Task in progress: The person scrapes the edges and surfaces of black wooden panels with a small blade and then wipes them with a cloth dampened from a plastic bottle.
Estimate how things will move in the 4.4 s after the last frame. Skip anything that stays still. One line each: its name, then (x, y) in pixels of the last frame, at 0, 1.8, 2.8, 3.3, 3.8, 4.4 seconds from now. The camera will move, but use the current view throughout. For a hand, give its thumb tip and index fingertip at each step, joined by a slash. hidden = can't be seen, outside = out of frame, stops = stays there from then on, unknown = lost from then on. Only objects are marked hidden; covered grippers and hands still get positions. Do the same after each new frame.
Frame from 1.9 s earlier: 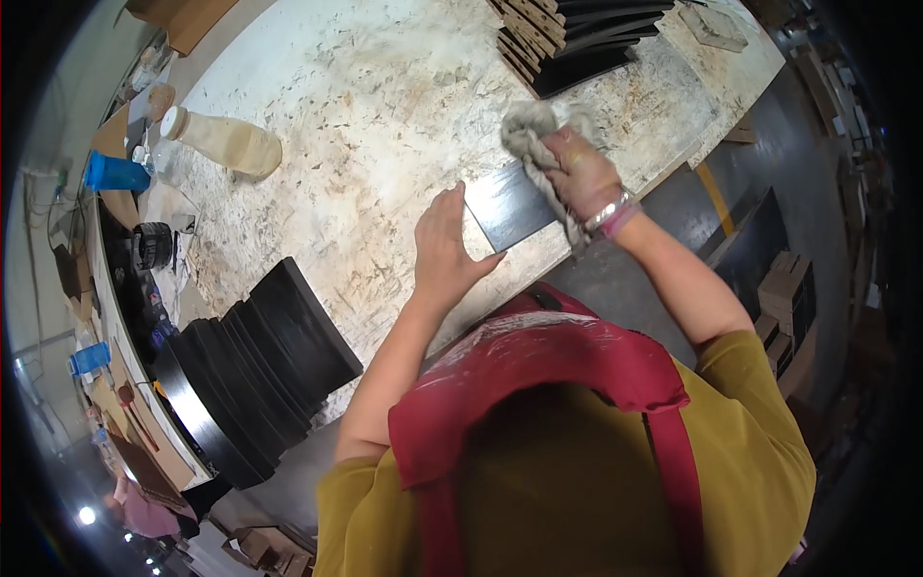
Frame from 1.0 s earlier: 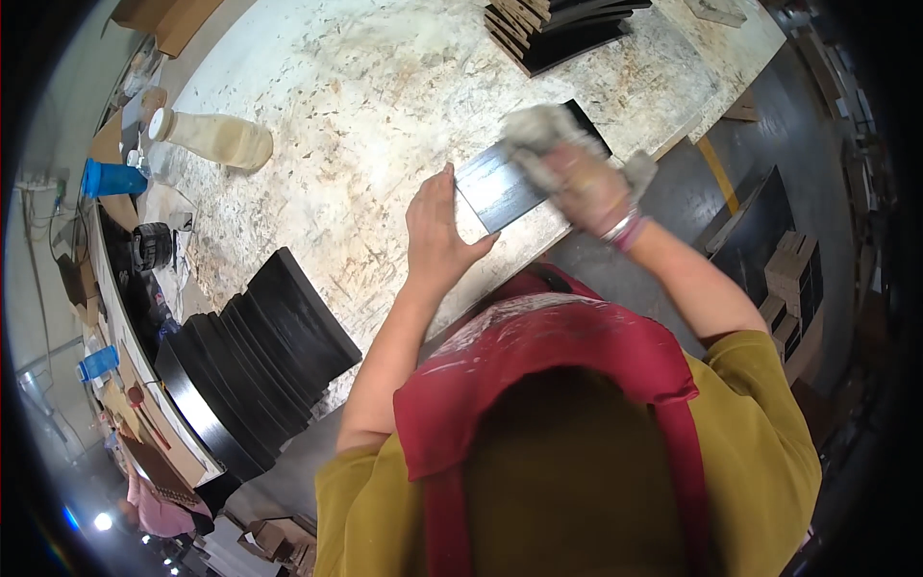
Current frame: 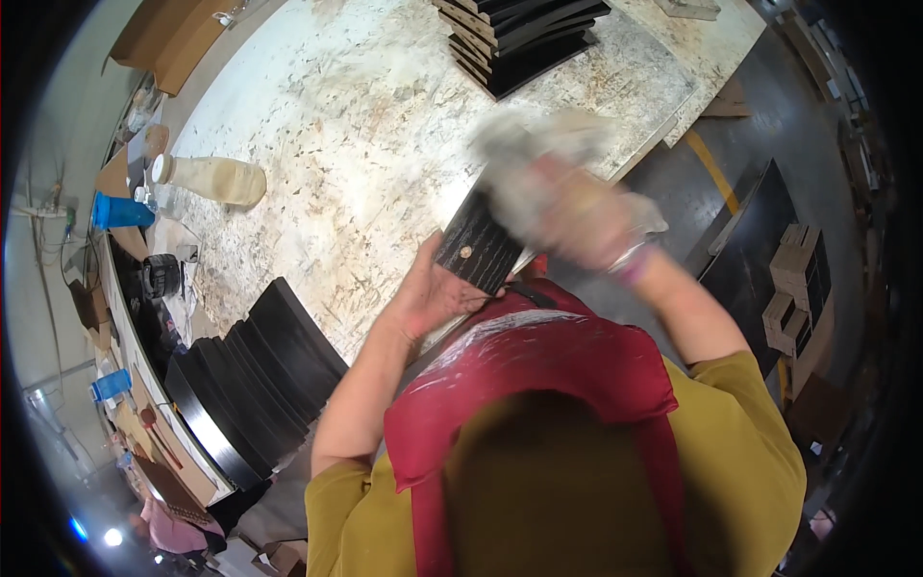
dirty grey cloth: (526, 156) (566, 151) (611, 175) (542, 150) (555, 129) (499, 194)
black wooden panel: (498, 219) (295, 329) stops
black wooden panel: hidden outside outside (502, 189) (514, 186) (515, 176)
left hand: (434, 231)/(489, 249) (350, 367)/(316, 358) outside (476, 248)/(448, 182) (474, 250)/(436, 184) (466, 249)/(428, 183)
right hand: (535, 215)/(535, 193) (576, 160)/(573, 128) (614, 145)/(610, 136) (535, 196)/(530, 183) (553, 153)/(537, 129) (472, 206)/(478, 212)

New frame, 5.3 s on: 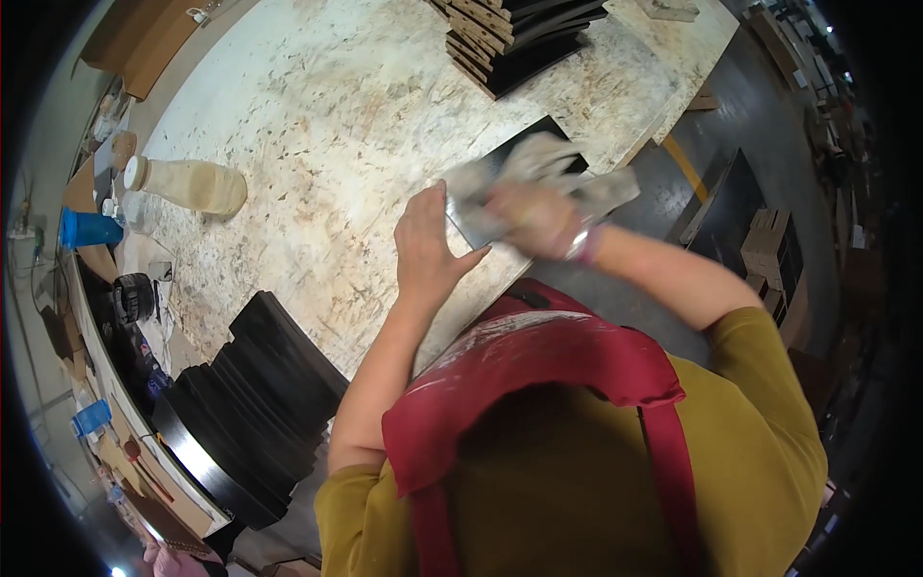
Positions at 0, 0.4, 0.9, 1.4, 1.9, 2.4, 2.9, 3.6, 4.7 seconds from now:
dirty grey cloth: (516, 176) (467, 184) (485, 151) (556, 105) (622, 144) (490, 170) (540, 107) (509, 149) (494, 155)
black wooden panel: (512, 185) (496, 175) (498, 181) (508, 187) (527, 180) (500, 210) (507, 212) (445, 225) (398, 224)
left hand: (475, 252)/(438, 187) (465, 249)/(418, 187) (456, 253)/(407, 190) (468, 254)/(429, 192) (488, 246)/(467, 175) (434, 235)/(486, 236) (448, 234)/(503, 239) (382, 266)/(436, 268) (267, 203)/(204, 226)
right hand: (498, 221)/(498, 218) (439, 210)/(442, 204) (439, 168)/(441, 156) (559, 140)/(553, 115) (631, 129)/(635, 118) (501, 188)/(488, 171) (538, 122)/(527, 109) (528, 160)/(517, 135) (490, 131)/(478, 110)

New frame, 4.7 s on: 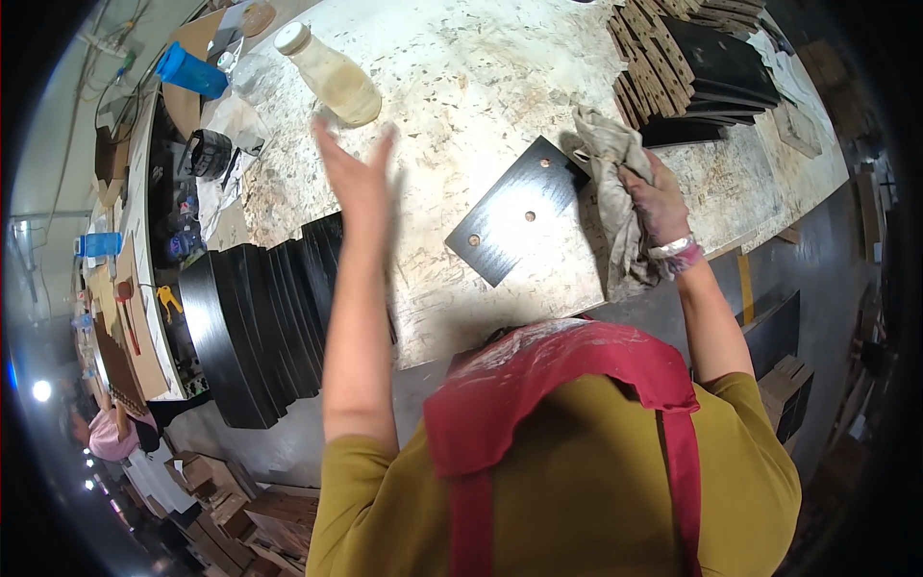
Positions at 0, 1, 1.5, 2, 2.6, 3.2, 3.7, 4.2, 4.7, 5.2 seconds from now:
dirty grey cloth: (614, 195) (594, 224) (596, 215) (521, 161) (486, 170) (551, 119) (488, 191) (548, 109) (477, 186) (564, 169)
clear plastic bottle with white cap: (335, 79) (477, 126) (372, 95) (353, 106) stops
black wooden panel: (518, 211) (518, 211) (518, 211) (517, 217) (514, 216) (515, 209) (516, 214) (516, 218) (515, 213) (475, 217)
left hand: (397, 134)/(321, 125) (480, 141)/(533, 123) (409, 99)/(354, 72) (498, 279)/(453, 220) (505, 275)/(455, 220) (500, 276)/(449, 224) (495, 277)/(443, 222) (492, 277)/(439, 222) (492, 278)/(432, 224) (435, 259)/(472, 262)
right hand: (621, 173)/(617, 149) (615, 193)/(592, 184) (645, 187)/(602, 167) (502, 193)/(493, 184) (486, 186)/(484, 180) (543, 140)/(538, 116) (471, 214)/(460, 200) (497, 147)/(495, 143) (453, 208)/(444, 196) (557, 195)/(550, 155)

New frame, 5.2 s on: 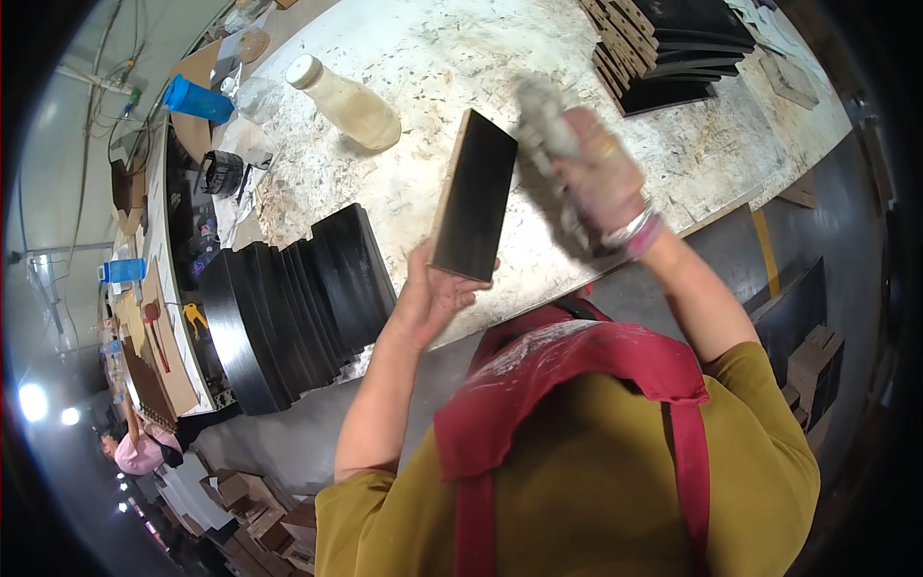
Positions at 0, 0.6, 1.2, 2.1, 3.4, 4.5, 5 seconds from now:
dirty grey cloth: (548, 137) (569, 159) (584, 184) (754, 189) (655, 138) (592, 196) (654, 131)
black wooden panel: (475, 196) (469, 228) (360, 279) stops
black wooden panel: (699, 19) (699, 19) (699, 19) (700, 96) (613, 191) (608, 207) (602, 215)
left hand: (438, 238)/(477, 242) (445, 284)/(474, 280) (388, 352)/(417, 335) (672, 163)/(644, 55) (561, 248)/(548, 177) (539, 212)/(588, 225) (547, 218)/(595, 236)
right hand: (545, 163)/(532, 125) (557, 121)/(567, 96) (587, 205)/(584, 176) (773, 164)/(758, 133) (654, 170)/(650, 167) (596, 206)/(590, 181) (646, 154)/(641, 128)

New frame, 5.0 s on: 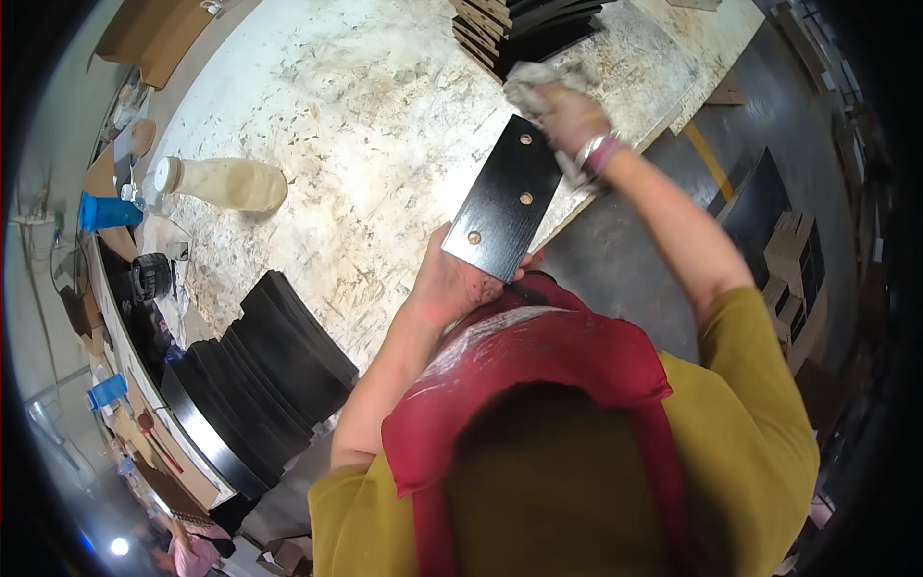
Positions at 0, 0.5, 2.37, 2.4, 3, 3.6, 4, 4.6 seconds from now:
dirty grey cloth: (537, 89) (502, 115) (526, 130) (524, 130) (535, 121) (590, 101) (577, 110) (630, 117)
black wooden panel: (505, 198) (502, 205) (246, 375) (258, 365) (287, 340) stops
black wooden panel: outside outside outside outside outside outside outside (515, 181)
left hand: (450, 221)/(505, 221) (449, 222)/(501, 217) (304, 427)/(283, 409) (313, 417)/(284, 405) (345, 341)/(300, 331) (472, 23)/outside (485, 1)/outside (485, 255)/(419, 188)
right hand: (535, 117)/(522, 91) (498, 134)/(486, 109) (525, 121)/(509, 92) (525, 121)/(509, 90) (530, 115)/(524, 88) (575, 130)/(575, 125) (557, 150)/(553, 137) (621, 107)/(614, 96)

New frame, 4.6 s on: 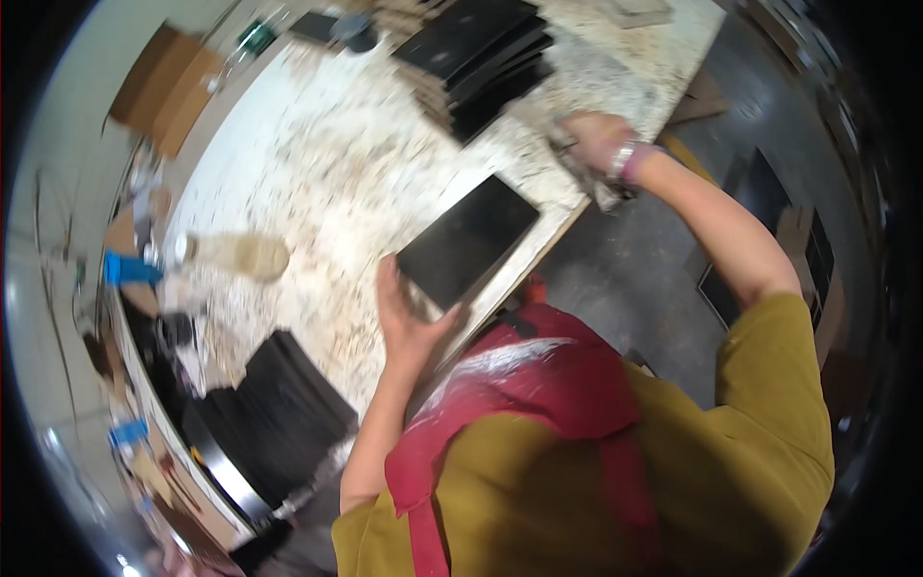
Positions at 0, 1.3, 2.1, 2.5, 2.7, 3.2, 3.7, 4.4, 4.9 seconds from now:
dirty grey cloth: (580, 156) (597, 164) (529, 155) (475, 163) (449, 186) (528, 161) (524, 145) (502, 155) (604, 159)
black wooden panel: (467, 241) (479, 238) (471, 253) (472, 254) (465, 255) (292, 374) (280, 385) stops
black wooden panel: (464, 36) (464, 36) (464, 36) (464, 36) (464, 36) (464, 36) (464, 36) (464, 36) (471, 156)
left hand: (457, 308)/(390, 256) (464, 307)/(416, 257) (414, 282)/(467, 275) (420, 277)/(469, 270) (415, 279)/(466, 275) (331, 420)/(293, 410) (325, 326)/(293, 312) (442, 93)/(396, 50) (441, 240)/(391, 164)
right hand: (569, 149)/(563, 139) (583, 152)/(591, 132) (512, 166)/(508, 149) (472, 200)/(459, 187) (454, 214)/(451, 200) (537, 167)/(523, 142) (538, 156)/(525, 132) (512, 191)/(507, 174) (605, 139)/(603, 129)

